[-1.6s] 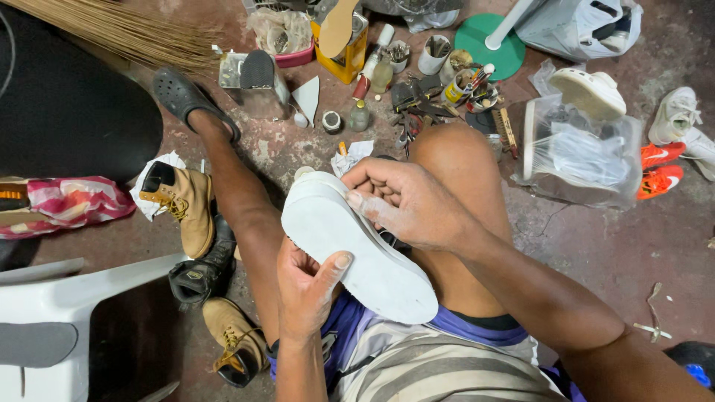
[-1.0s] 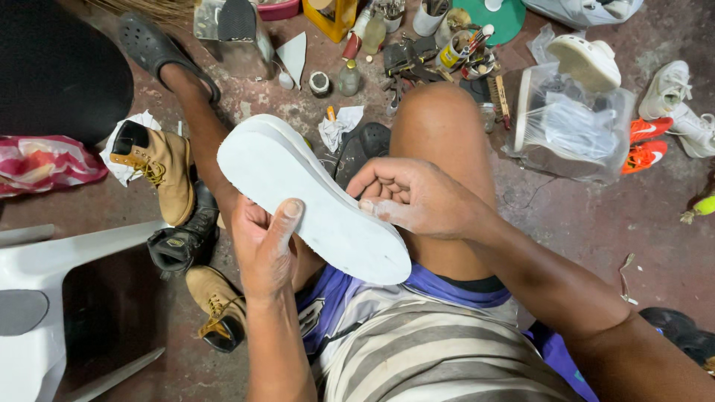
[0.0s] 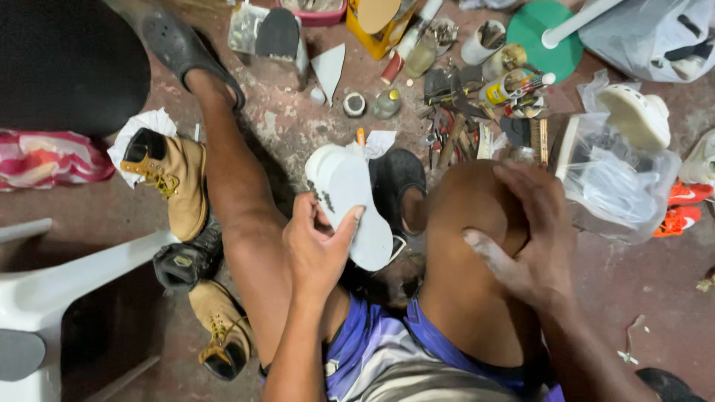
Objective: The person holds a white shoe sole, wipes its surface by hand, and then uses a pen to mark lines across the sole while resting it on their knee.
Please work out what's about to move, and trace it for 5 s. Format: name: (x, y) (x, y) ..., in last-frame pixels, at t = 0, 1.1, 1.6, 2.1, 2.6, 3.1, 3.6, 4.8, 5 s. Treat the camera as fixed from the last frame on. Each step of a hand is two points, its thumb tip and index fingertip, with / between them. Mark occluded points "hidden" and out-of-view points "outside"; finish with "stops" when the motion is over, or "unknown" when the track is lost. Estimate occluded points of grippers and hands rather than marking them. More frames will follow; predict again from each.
stacked pair of white shoe soles: (351, 205) (408, 228) (410, 228) (384, 247) (370, 271) (353, 233) (348, 200) (385, 173) (402, 178)
left hand: (357, 207)/(327, 204) (401, 273)/(368, 237) (404, 270)/(373, 240) (390, 265)/(359, 227) (339, 271)/(350, 222) (334, 255)/(322, 191) (306, 184)/(301, 146) (349, 164)/(353, 139) (393, 211)/(287, 144)
right hand: (468, 232)/(500, 168) (391, 259)/(443, 165) (397, 259)/(446, 166) (406, 270)/(423, 190) (414, 295)/(398, 238) (419, 287)/(420, 268) (422, 295)/(457, 226) (484, 254)/(494, 189) (495, 227)/(497, 184)

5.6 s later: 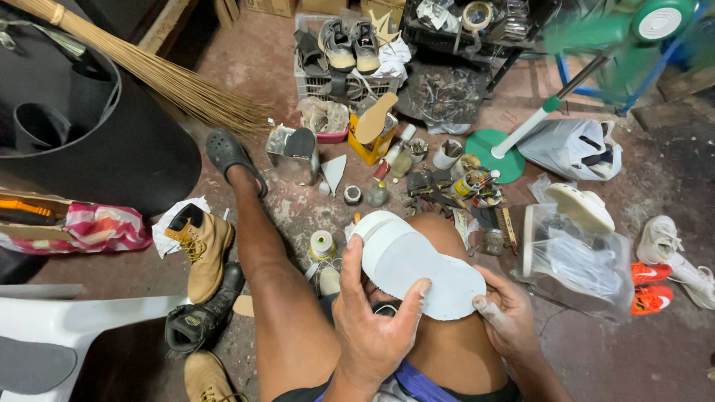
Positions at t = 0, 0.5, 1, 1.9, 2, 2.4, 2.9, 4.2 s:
stacked pair of white shoe soles: (419, 268) (417, 269) (411, 271) (377, 265) (383, 268) (379, 261) (354, 265) (369, 301)
left hand: (423, 283)/(357, 234) (397, 277)/(353, 235) (387, 276)/(339, 236) (314, 245)/(315, 229) (324, 241)/(326, 228) (333, 243)/(353, 232) (288, 250)/(284, 223) (354, 308)/(335, 267)
right hand: (478, 297)/(474, 268) (479, 302)/(478, 272) (473, 303)/(474, 274) (439, 333)/(454, 274) (438, 328)/(451, 270) (411, 309)/(428, 243) (413, 327)/(424, 258) (389, 338)/(387, 311)

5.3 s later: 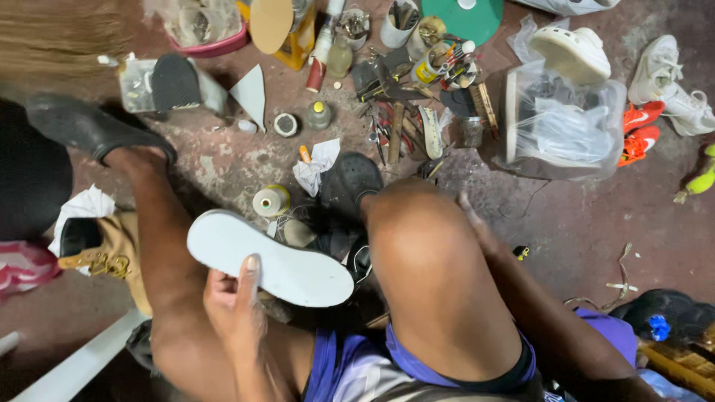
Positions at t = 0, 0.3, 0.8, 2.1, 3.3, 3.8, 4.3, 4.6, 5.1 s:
stacked pair of white shoe soles: (270, 260) (261, 256) (261, 260) (349, 283) (347, 263) (372, 363) (392, 374) (394, 370) (391, 359)
left hand: (250, 260)/(242, 252) (248, 256)/(235, 243) (262, 263)/(249, 254) (354, 336)/(295, 311) (356, 320)/(305, 290) (389, 352)/(336, 344) (408, 383)/(371, 353) (411, 380)/(373, 356) (408, 364)/(370, 353)
right hand: (411, 221)/(395, 209) (402, 207)/(383, 210) (400, 208)/(386, 210) (343, 329)/(376, 197) (338, 306)/(382, 197) (381, 385)/(337, 250) (404, 384)/(369, 324) (399, 368)/(375, 318) (391, 344)/(375, 255)

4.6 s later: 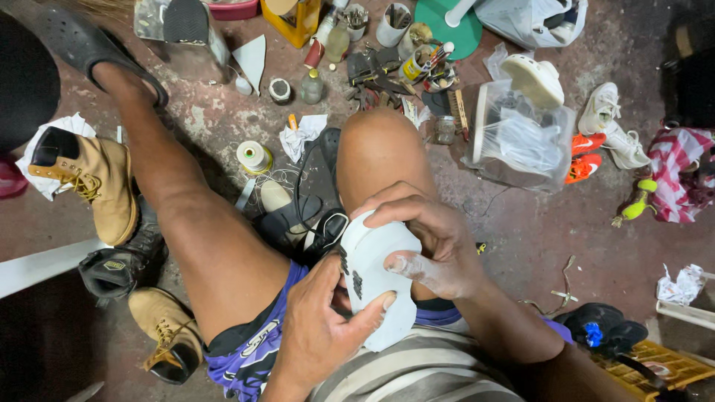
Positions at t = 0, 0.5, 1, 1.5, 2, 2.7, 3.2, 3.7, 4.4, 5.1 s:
stacked pair of white shoe soles: (380, 281) (379, 269) (333, 162) (336, 113) (346, 107) (393, 134) (291, 142) (304, 156) (311, 176) (244, 209)
left hand: (391, 301)/(359, 280) (391, 283)/(358, 273) (328, 143)/(313, 149) (331, 94)/(317, 101) (340, 93)/(327, 90) (406, 133)/(360, 128) (241, 132)/(266, 103) (251, 146)/(280, 126) (271, 167)/(282, 143) (227, 201)/(232, 183)
right hand: (389, 264)/(372, 226) (387, 235)/(378, 178) (362, 223)/(358, 164) (355, 199)/(395, 117) (364, 193)/(402, 115) (414, 188)/(384, 143) (364, 229)/(380, 219) (355, 216)/(386, 211) (420, 226)/(422, 194) (421, 191)/(401, 169)

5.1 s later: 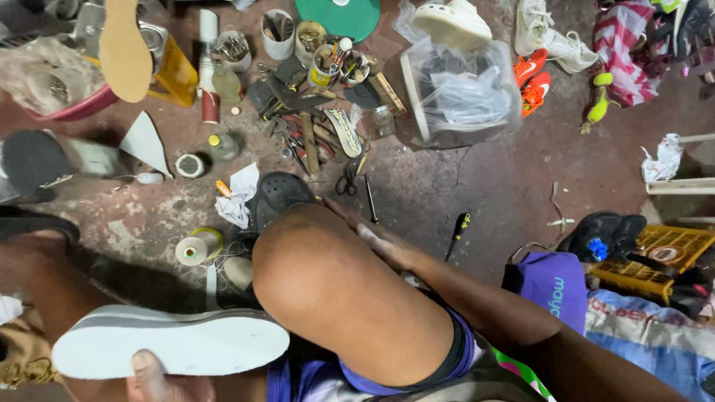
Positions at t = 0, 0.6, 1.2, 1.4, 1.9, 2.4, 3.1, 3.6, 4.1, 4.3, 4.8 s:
stacked pair of white shoe soles: (173, 342) (178, 332) (150, 329) (183, 336) (217, 368) (293, 365) (310, 359) (315, 361) (319, 358) stops
clear pen with red cap: hidden hidden (358, 72) (362, 85) (374, 132) (402, 240) (393, 287) (336, 332) (326, 325) (330, 329) (335, 337)
left hand: (143, 353)/(144, 317) (162, 309)/(174, 288) (194, 280)/(207, 266) (184, 298)/(198, 283) (159, 392)/(174, 338) (280, 385)/(267, 360) (295, 372)/(280, 349) (301, 372)/(285, 349) (307, 370)/(292, 348) stops
right hand: (359, 230)/(331, 201) (331, 227)/(327, 223) (359, 74)/(352, 65) (380, 64)/(374, 56) (380, 131)/(384, 134) (417, 245)/(403, 226) (365, 293)/(357, 281) (311, 345)/(293, 333) (303, 337)/(291, 324) (304, 338)/(292, 326) (308, 344)/(293, 334)

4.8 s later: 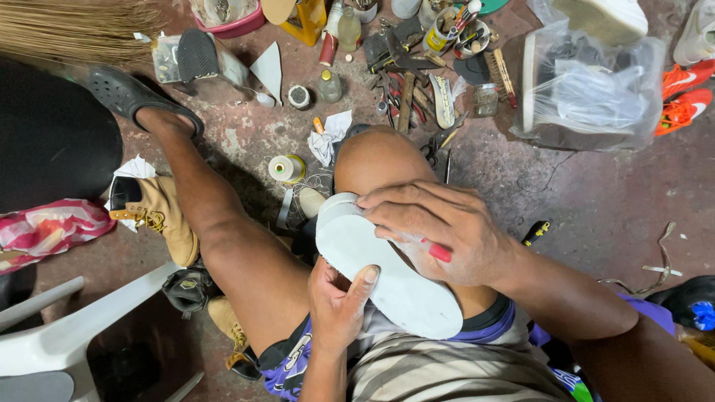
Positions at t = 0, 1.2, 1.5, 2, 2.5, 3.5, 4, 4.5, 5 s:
stacked pair of white shoe soles: (385, 269) (387, 268) (388, 269) (386, 267) (380, 252) (379, 252) (381, 254) (378, 252) (376, 247)
clear pen with red cap: (409, 236) (425, 244) (422, 251) (419, 258) (429, 241) (413, 256) (401, 245) (427, 275) (466, 289)
left hand: (375, 269)/(363, 246) (378, 269)/(366, 249) (376, 271)/(365, 249) (373, 268)/(362, 246) (362, 256)/(353, 238) (362, 255)/(353, 233) (365, 255)/(354, 230) (364, 257)/(356, 236) (358, 253)/(351, 233)
right hand: (382, 234)/(374, 215) (395, 239)/(390, 219) (410, 243)/(394, 221) (407, 253)/(391, 224) (408, 240)/(402, 218) (394, 251)/(388, 227) (389, 238)/(376, 216) (416, 273)/(404, 248) (453, 282)/(438, 267)

